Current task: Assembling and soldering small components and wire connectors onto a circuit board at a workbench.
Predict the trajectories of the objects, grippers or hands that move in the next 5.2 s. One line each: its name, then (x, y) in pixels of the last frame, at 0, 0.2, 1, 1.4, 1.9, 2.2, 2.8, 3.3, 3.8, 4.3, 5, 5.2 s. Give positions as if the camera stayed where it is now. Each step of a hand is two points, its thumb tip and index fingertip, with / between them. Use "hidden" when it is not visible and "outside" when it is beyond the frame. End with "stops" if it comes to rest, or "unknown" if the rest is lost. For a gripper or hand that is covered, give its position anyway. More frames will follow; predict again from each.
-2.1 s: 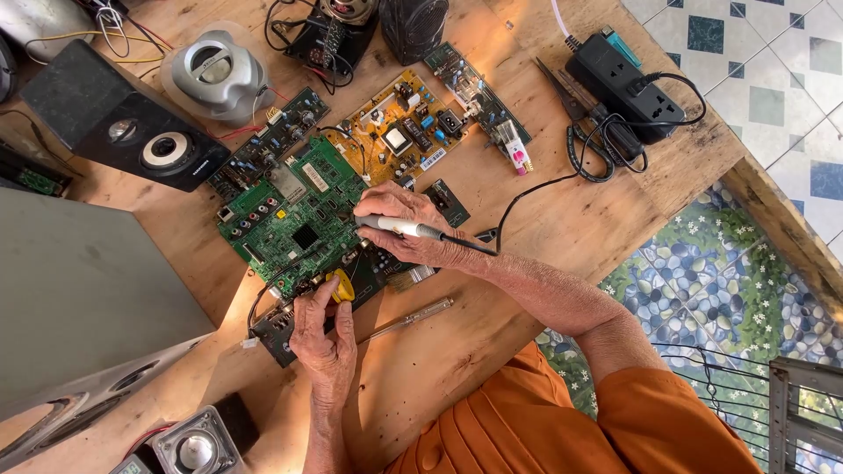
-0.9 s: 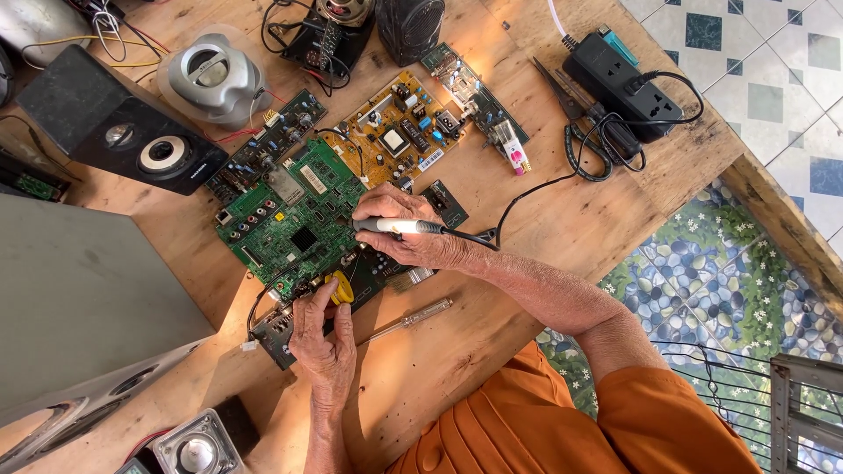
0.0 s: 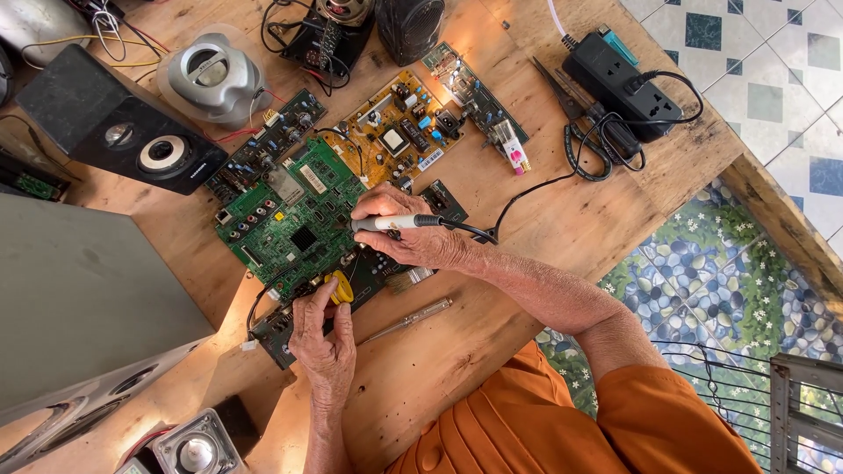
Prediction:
white and grey soldering iron: (394, 222) (393, 223) (395, 223) (400, 208) (400, 204) (398, 208) (399, 206) stops
right hand: (357, 235)/(357, 214) (357, 237)/(354, 217) (356, 236)/(356, 216) (364, 226)/(362, 206) (365, 222)/(365, 206) (362, 226)/(364, 209) (364, 225)/(364, 209) (362, 224)/(364, 209) (363, 222)/(363, 206) (362, 223)/(364, 205) (362, 214)/(363, 204) (362, 215)/(364, 203)

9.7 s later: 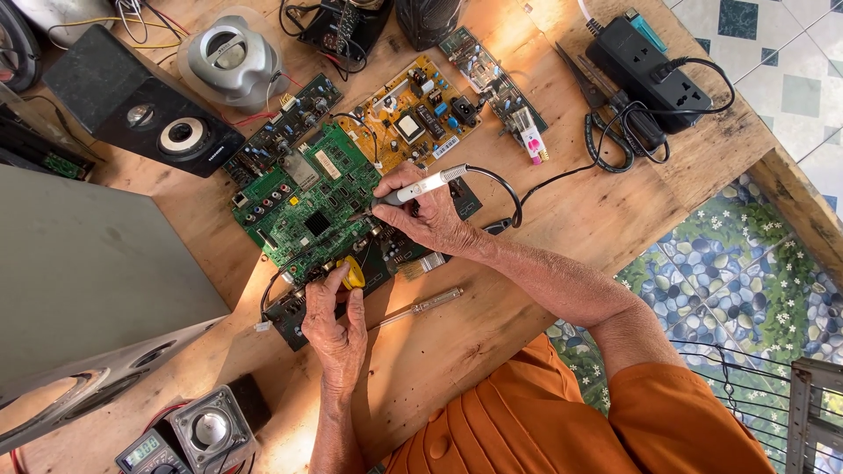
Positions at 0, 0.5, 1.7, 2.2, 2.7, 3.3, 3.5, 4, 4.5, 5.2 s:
white and grey soldering iron: (414, 190) (418, 188) (408, 160) (360, 166) (360, 165) (360, 168) (359, 170) (356, 170) (354, 171) (351, 177)
yellow solder wire spool: (349, 273) (349, 272) (333, 278) (286, 235) (288, 225) (290, 220) (291, 220) (287, 219) (283, 220) (275, 224)
left hand: (353, 288)/(345, 264) (352, 287)/(345, 264) (337, 295)/(326, 272) (293, 243)/(278, 221) (290, 231)/(282, 210) (293, 226)/(286, 204) (295, 226)/(287, 204) (290, 225)/(284, 202) (286, 225)/(278, 204) (279, 230)/(273, 208)
right hand: (373, 201)/(376, 190) (375, 198)/(378, 188) (360, 177)/(360, 160) (319, 181)/(322, 169) (325, 180)/(329, 168) (328, 186)/(326, 171) (327, 186)/(323, 172) (322, 186)/(322, 172) (323, 188)/(324, 177) (319, 197)/(318, 184)

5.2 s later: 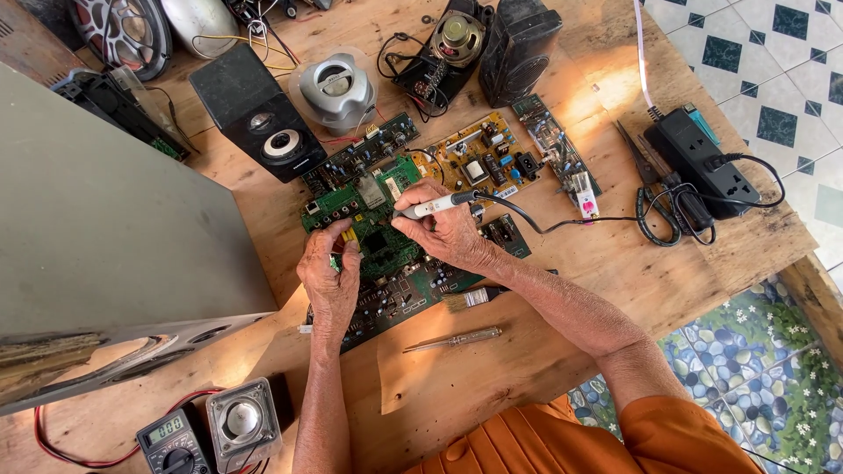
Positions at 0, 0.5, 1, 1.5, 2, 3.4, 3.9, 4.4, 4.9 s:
white and grey soldering iron: (429, 207) (428, 208) (427, 212) (430, 209) (423, 218) (428, 235) (426, 236) (474, 192) (533, 243)
yellow solder wire spool: (348, 236) (349, 235) (344, 232) (333, 228) (337, 225) (333, 227) (330, 227) (335, 229) (365, 296)
left hand: (349, 241)/(349, 221) (348, 240)/(351, 220) (343, 239)/(344, 220) (341, 237)/(331, 216) (345, 232)/(333, 212) (342, 235)/(331, 214) (341, 235)/(329, 215) (338, 236)/(331, 214) (365, 308)/(354, 282)
right hand: (397, 219)/(399, 207) (395, 220)/(399, 209) (395, 219)/(395, 206) (395, 212)/(395, 198) (395, 213)/(385, 210) (389, 228)/(382, 221) (389, 226)/(381, 222) (441, 176)/(421, 182) (488, 249)/(490, 227)

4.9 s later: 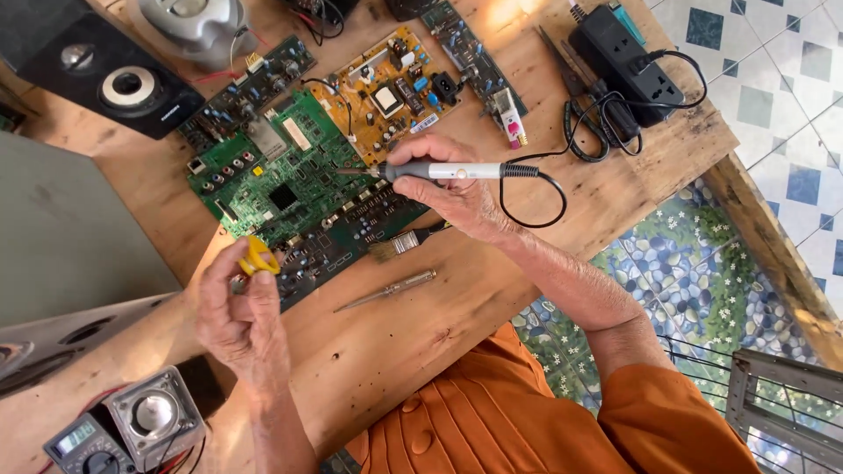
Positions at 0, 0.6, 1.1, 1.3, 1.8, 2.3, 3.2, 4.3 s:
white and grey soldering iron: (441, 171) (427, 210) (409, 220) (411, 221) (416, 240) (423, 250) (425, 254) (437, 245)
yellow solder wire spool: (258, 258) (305, 248) (307, 238) (309, 232) (317, 234) (319, 235) (321, 233) (328, 224)
left hand: (259, 272)/(242, 244) (309, 259)/(301, 232) (311, 243)/(309, 219) (318, 243)/(314, 217) (325, 243)/(322, 222) (328, 244)/(323, 225) (331, 242)/(327, 224) (339, 236)/(331, 219)
right hand: (391, 185)/(391, 158) (378, 216)/(377, 201) (363, 226)/(364, 211) (367, 231)/(369, 212) (371, 238)/(368, 228) (373, 243)/(372, 239) (373, 244)/(375, 243) (385, 231)/(389, 231)

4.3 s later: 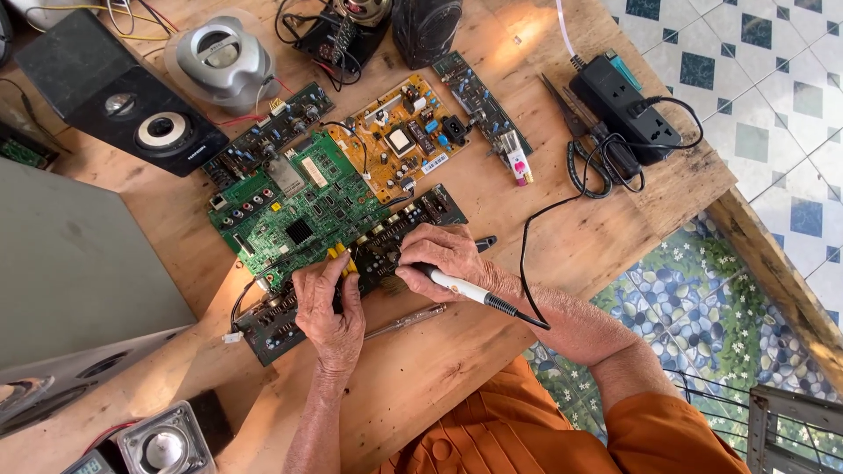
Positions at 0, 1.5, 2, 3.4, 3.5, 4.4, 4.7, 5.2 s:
white and grey soldering iron: (448, 282) (462, 269) (471, 253) (463, 257) (459, 257) (464, 266) (455, 272) (461, 261)
yellow solder wire spool: (341, 259) (346, 269) (357, 256) (351, 245) stops
left hand: (351, 271)/(344, 254) (356, 278)/(358, 265) (366, 268)/(369, 254) (362, 257)/(361, 241) stops
right hand: (398, 267)/(401, 267) (411, 254)/(413, 258) (416, 234)/(421, 244) (412, 239)/(418, 248) (411, 237)/(420, 248) (411, 251)/(414, 253) (401, 255)/(409, 261) (412, 243)/(418, 251)

